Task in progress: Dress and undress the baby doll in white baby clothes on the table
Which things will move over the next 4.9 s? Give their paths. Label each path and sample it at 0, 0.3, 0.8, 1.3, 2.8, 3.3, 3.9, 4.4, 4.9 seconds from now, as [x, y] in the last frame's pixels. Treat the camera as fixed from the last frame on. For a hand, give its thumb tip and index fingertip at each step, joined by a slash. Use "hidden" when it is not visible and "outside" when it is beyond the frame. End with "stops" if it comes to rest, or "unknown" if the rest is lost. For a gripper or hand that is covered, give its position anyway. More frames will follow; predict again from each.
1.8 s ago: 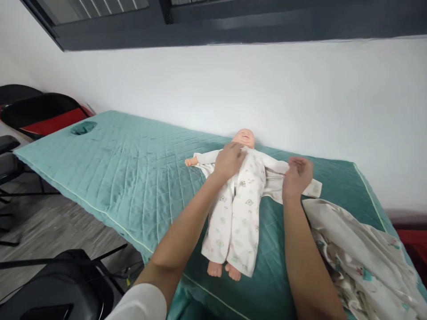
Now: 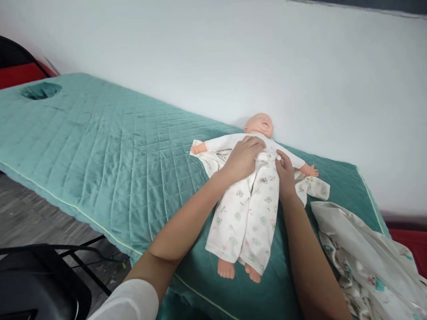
white baby pants with pastel print: [247, 209] [246, 208] [245, 210] [243, 212] [243, 207] [245, 216] [242, 220] [242, 225] [243, 230]
left hand: [249, 158]/[261, 157] [249, 157]/[257, 158] [266, 154]/[257, 160] [243, 151]/[236, 163] [224, 173]/[225, 170] [220, 201]/[221, 198] [225, 197]/[231, 190] [227, 232]/[225, 228] [234, 272]/[231, 223]
right hand: [274, 158]/[275, 151] [278, 158]/[276, 156] [263, 164]/[268, 166] [286, 165]/[282, 180] [268, 184]/[282, 185] [279, 194]/[281, 192] [258, 222]/[271, 235] [265, 217]/[268, 221] [256, 244]/[262, 248]

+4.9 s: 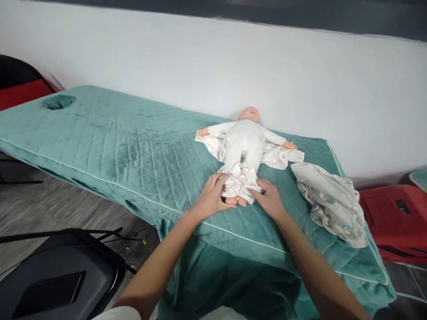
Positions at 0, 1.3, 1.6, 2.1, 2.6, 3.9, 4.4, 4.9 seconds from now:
baby doll: [246, 142] [246, 142] [246, 142] [246, 142] [246, 142] [242, 142] [240, 138] [179, 110]
white baby pants with pastel print: [240, 184] [247, 255] hidden hidden hidden [202, 160] [193, 153] [193, 153]
left hand: [236, 208]/[231, 174] [221, 220]/[229, 207] [259, 175]/[238, 173] unknown
right hand: [249, 187]/[254, 191] [265, 186]/[288, 200] unknown

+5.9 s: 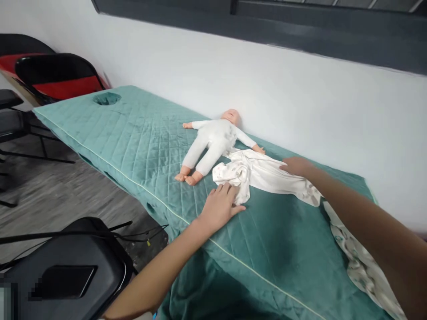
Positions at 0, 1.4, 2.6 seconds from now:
white baby pants with pastel print: [232, 180] outside outside
white baby shirt with pastel print: [272, 176] [320, 263] outside

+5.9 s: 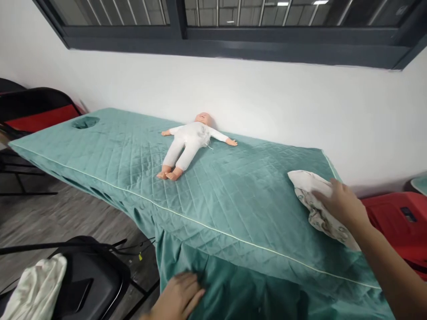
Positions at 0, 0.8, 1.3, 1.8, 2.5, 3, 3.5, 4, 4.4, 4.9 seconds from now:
white baby pants with teal print: [327, 220] [270, 205] [237, 196] [231, 200] [236, 195] [239, 193] [240, 196] [243, 190] [242, 194] [242, 197]
white baby shirt with teal print: [312, 188] [251, 156] [251, 163] [248, 160] stops
right hand: [312, 193]/[321, 189] [262, 146]/[259, 147] [257, 163]/[260, 158] [242, 193]/[243, 187] [259, 190]/[258, 188] [269, 186]/[268, 185] [267, 188]/[270, 186] [272, 180]/[273, 174] [269, 183]/[270, 176] [259, 203]/[262, 201]

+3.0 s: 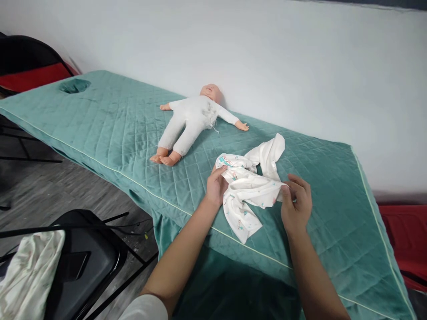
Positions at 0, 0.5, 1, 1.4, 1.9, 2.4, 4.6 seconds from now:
white baby pants with teal print: [246, 191] [246, 194] [252, 191] [250, 193] [249, 197] [258, 187] hidden
white baby shirt with teal print: [268, 155] [268, 155] [268, 155] [268, 155] [268, 155] [268, 155] [267, 164]
left hand: [227, 168]/[228, 159] [226, 172]/[228, 165] [222, 166]/[227, 175] [220, 162]/[224, 175] [220, 162]/[225, 175] [191, 151]/[201, 155] [252, 162]/[255, 161]
right hand: [285, 189]/[283, 186] [281, 189]/[284, 186] [293, 183]/[296, 176] [286, 184]/[288, 176] [268, 205]/[271, 202] [301, 173]/[290, 171] unknown

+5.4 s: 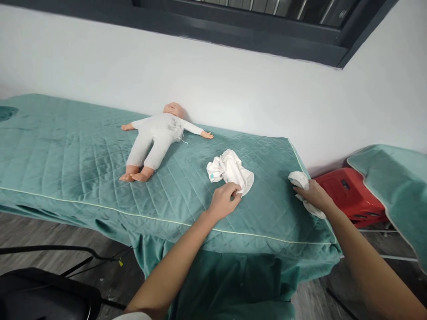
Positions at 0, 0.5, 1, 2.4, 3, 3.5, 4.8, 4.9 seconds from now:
white baby pants with teal print: hidden hidden [299, 187] [308, 196] stops
white baby shirt with teal print: [232, 171] [231, 172] [229, 174] [241, 175] [227, 167] [224, 198] [229, 184] [225, 189]
left hand: [237, 194]/[239, 194] [236, 194]/[238, 195] [232, 191]/[230, 195] [195, 139]/[199, 140] [233, 176]/[223, 162] [245, 177]/[218, 179] [184, 160]/[185, 156] [188, 162]/[186, 158]

